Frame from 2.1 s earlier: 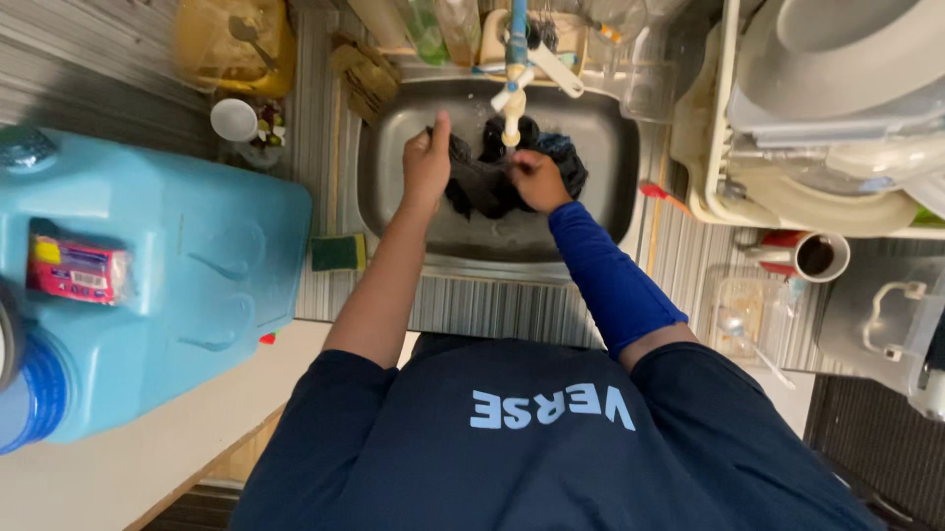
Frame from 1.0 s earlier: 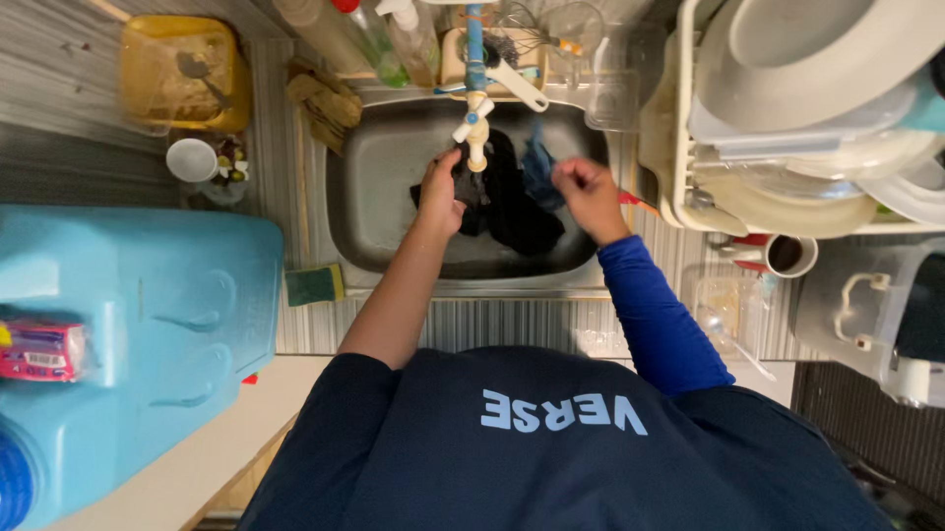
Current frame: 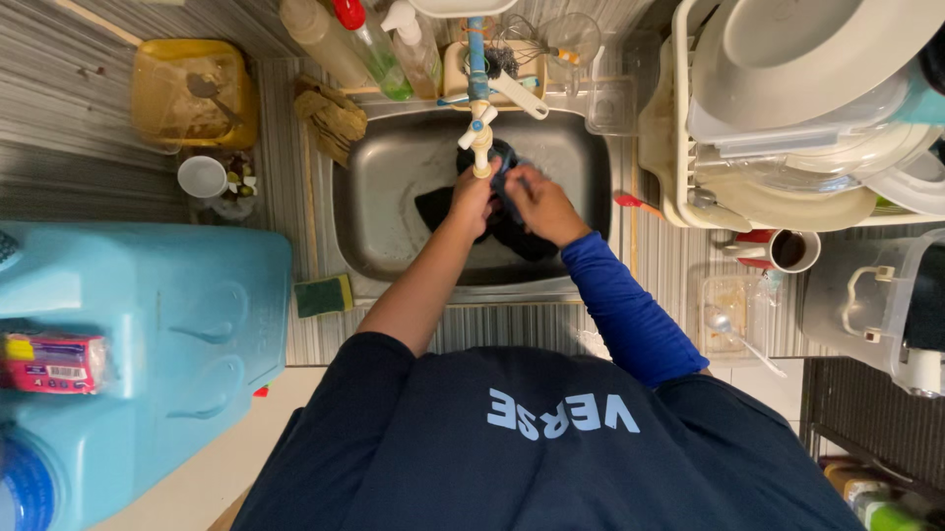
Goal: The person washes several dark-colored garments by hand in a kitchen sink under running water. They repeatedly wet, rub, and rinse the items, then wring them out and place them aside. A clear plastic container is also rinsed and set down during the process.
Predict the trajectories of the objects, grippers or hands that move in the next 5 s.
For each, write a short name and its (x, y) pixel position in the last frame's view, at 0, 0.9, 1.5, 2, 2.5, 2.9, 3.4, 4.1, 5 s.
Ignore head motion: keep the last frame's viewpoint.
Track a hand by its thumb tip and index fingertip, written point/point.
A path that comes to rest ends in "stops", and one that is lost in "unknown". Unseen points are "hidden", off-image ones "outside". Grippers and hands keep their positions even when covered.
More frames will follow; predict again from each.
blue garment: (505, 183) (448, 169) (444, 194) (483, 230) (508, 212) (509, 229) (501, 189) (513, 240) (515, 222)
left hand: (495, 159)/(498, 162) (406, 136)/(419, 153) (401, 171)/(405, 179) (475, 183)/(496, 199) (489, 193)/(534, 220) (499, 231)/(548, 249) (542, 249)/(507, 217) (552, 285)/(544, 280) (516, 260)/(495, 207)
right hand: (512, 187)/(511, 183) (472, 205)/(494, 163) (472, 194)/(479, 174) (497, 260)/(476, 240) (551, 191)/(547, 167) (522, 196)/(501, 195) (505, 186)/(510, 168) (537, 285)/(503, 243) (526, 240)/(525, 224)

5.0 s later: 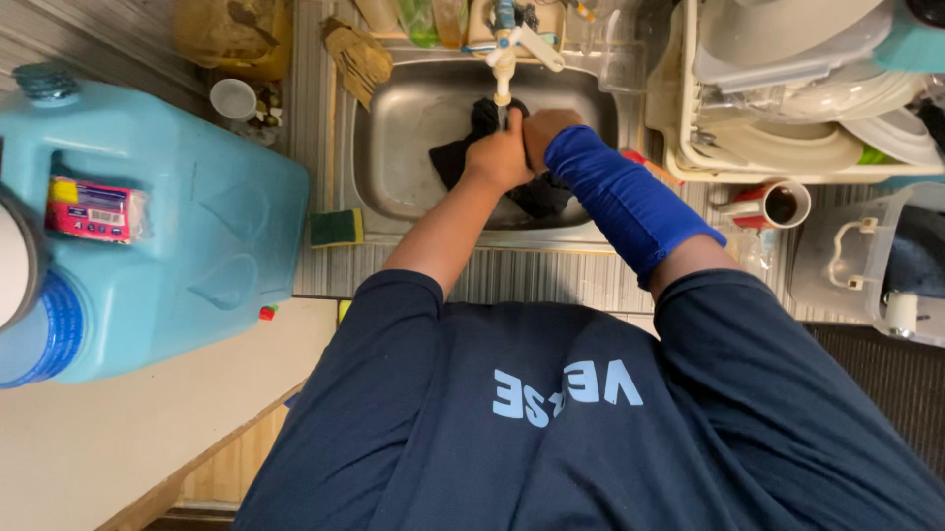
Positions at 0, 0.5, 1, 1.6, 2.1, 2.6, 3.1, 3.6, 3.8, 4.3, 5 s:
blue garment: (529, 155) (531, 150) (503, 195) (516, 168) (616, 197) (887, 237) stops
dark gray garment: (449, 161) (449, 161) (449, 161) (449, 161) (449, 161) (449, 161) (449, 161) (473, 158) (495, 152) (482, 123) (491, 118)
black garment: (542, 198) (542, 198) (542, 198) (542, 198) (542, 198) (542, 198) (542, 198) (545, 157) (556, 113) (544, 175) (544, 175)
left hand: (530, 172)/(514, 119) (536, 172)/(521, 173) (533, 224)/(519, 215) (534, 203)/(513, 202) (566, 155)/(553, 158) (517, 124)/(502, 126) (512, 140)/(498, 141) (463, 168)/(466, 158) (474, 156)/(473, 149) (485, 99)/(495, 98) (504, 154)/(483, 117)
right hand: (539, 160)/(540, 146) (546, 180)/(528, 99) (540, 174)/(528, 158) (548, 191)/(541, 180) (628, 217)/(648, 187) (855, 245)/outside (614, 190)/(615, 181) (529, 186)/(530, 175) (559, 127)/(567, 119) (483, 149)/(489, 116) (497, 123)/(494, 95)

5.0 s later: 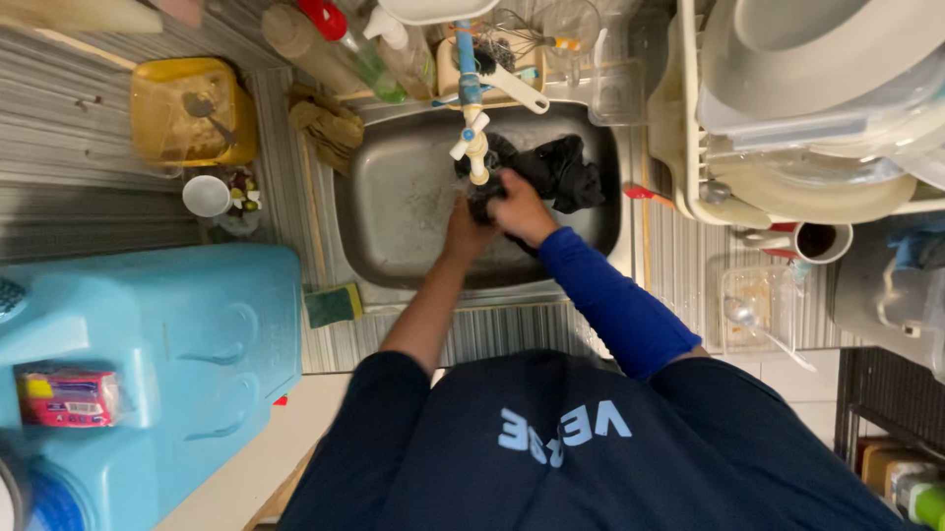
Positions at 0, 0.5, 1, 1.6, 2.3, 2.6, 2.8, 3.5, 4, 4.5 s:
dark gray garment: (486, 201) (501, 196) (513, 223) (521, 233) (536, 231) (534, 213) (529, 216) (520, 259) (496, 168) (544, 224)
left hand: (505, 220)/(478, 183) (487, 188)/(486, 177) (477, 191)/(522, 194) (526, 210)/(514, 209) (510, 183)/(506, 175) (525, 168)/(532, 171) (520, 153)/(529, 182) (542, 179)/(522, 209) (429, 104)/(441, 125) (542, 159)/(538, 186)
right hand: (493, 200)/(487, 167) (537, 178)/(511, 182) (509, 211)/(515, 195) (525, 192)/(516, 205) (530, 264)/(545, 185) (515, 232)/(532, 206) (504, 246)/(508, 213) (510, 281)/(511, 270) (508, 250)/(521, 184) (504, 222)/(517, 188)

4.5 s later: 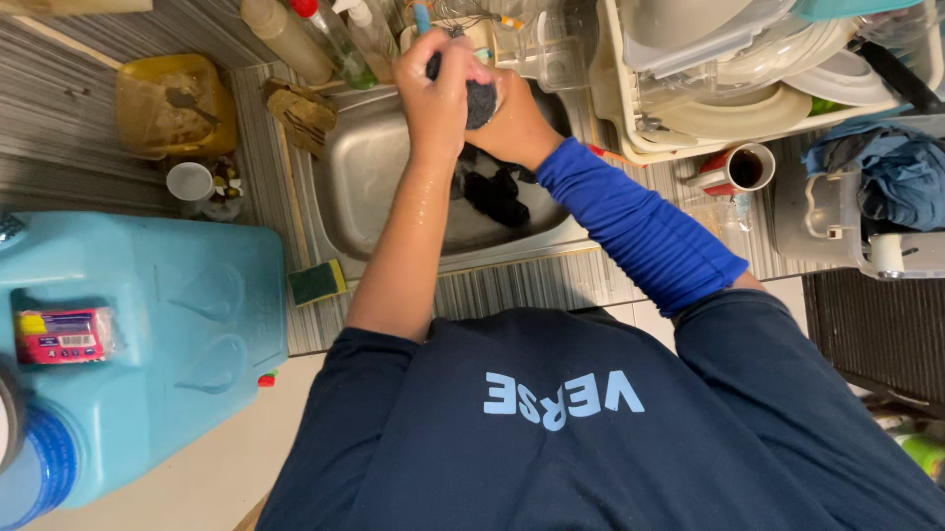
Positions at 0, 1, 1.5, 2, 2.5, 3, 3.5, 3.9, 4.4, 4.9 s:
dark gray garment: (471, 94) (675, 184) hidden hidden hidden hidden hidden hidden hidden hidden
black garment: hidden (511, 203) (505, 177) (470, 153) (418, 173) (456, 158) (480, 132) (434, 154) (433, 160) (420, 159)
black garment: (498, 195) (498, 195) (498, 195) (498, 195) (498, 195) (498, 195) (535, 113) (521, 136) stops
left hand: (463, 43)/(465, 69) (491, 221)/(494, 184) (490, 129)/(485, 140) (420, 129)/(429, 144) (378, 161)/(388, 170) (442, 137)/(459, 141) (470, 119)/(462, 124) (431, 132)/(424, 136) (420, 136)/(413, 146) (389, 165)/(417, 188)
right hand: (447, 123)/(454, 92) (636, 221)/(644, 219) (922, 189)/outside (488, 174)/(494, 136) (453, 170)/(447, 149) (451, 133)/(463, 122) (517, 130)/(534, 126) (430, 174)/(432, 126) (438, 193)/(438, 141) (441, 163)/(433, 139)

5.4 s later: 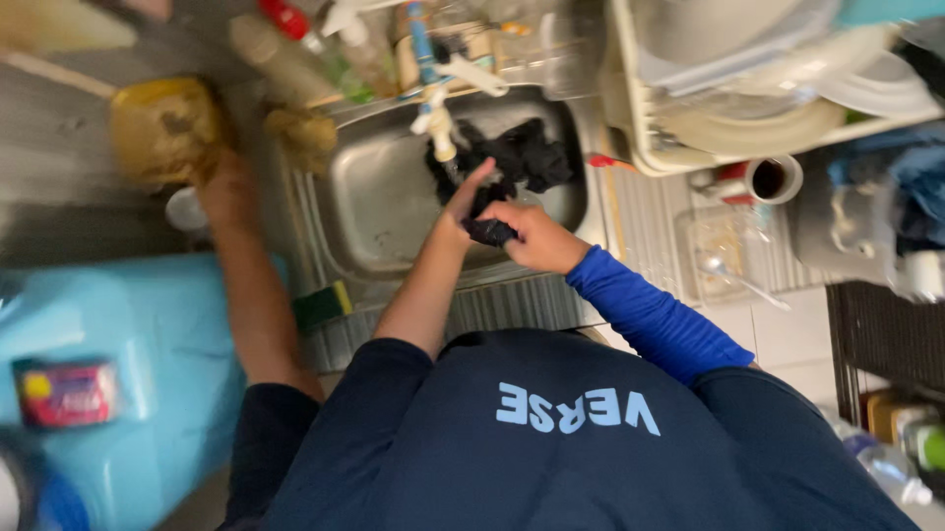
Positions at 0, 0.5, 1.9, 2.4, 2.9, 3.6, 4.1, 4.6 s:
black garment: (492, 221) (521, 180) hidden (752, 198) outside hidden hidden hidden
dark navy-gray garment: (442, 170) (442, 170) (442, 170) (463, 146) (476, 159) (473, 172) (431, 178) (465, 181)
left hand: (490, 159)/(513, 176) (512, 164)/(535, 176) (532, 192)/(558, 148) (473, 191)/(453, 151) (471, 145)/(462, 145) (448, 162)/(437, 153) (398, 174)/(393, 161) (446, 150)/(466, 156)
right hand: (509, 241)/(481, 226) (566, 187)/(557, 119) (540, 212)/(543, 211) (741, 238)/(765, 200) outside (494, 200)/(486, 158) (466, 194)/(466, 176) (482, 195)/(471, 190)

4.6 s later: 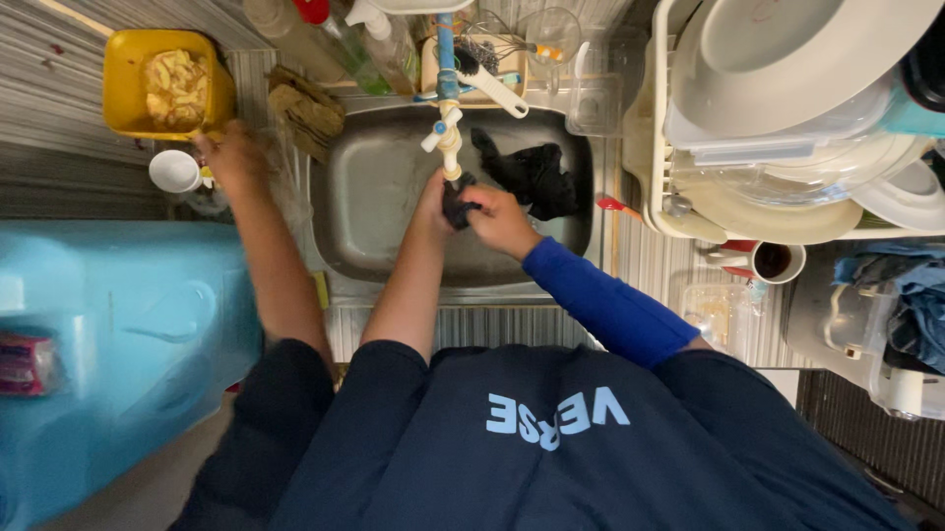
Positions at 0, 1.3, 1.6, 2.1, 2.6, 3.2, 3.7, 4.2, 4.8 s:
dark navy-gray garment: (459, 201) (525, 175) (516, 177) (524, 175) (497, 192) (504, 212) (533, 186) (448, 181) (457, 179)
left hand: (447, 161)/(466, 171) (504, 148)/(500, 141) (496, 142)/(491, 138) (510, 135)/(506, 127) (477, 125)/(494, 160) (523, 196)/(500, 205) (518, 152)/(531, 166) (447, 159)/(422, 141) (450, 162)/(443, 152)
right hand: (474, 218)/(464, 211) (529, 141)/(533, 144) (526, 153)/(526, 151) (502, 210)/(533, 134) (466, 216)/(468, 185) (467, 244)/(467, 232) (520, 209)/(538, 192) (480, 174)/(480, 188) (462, 159)/(467, 155)

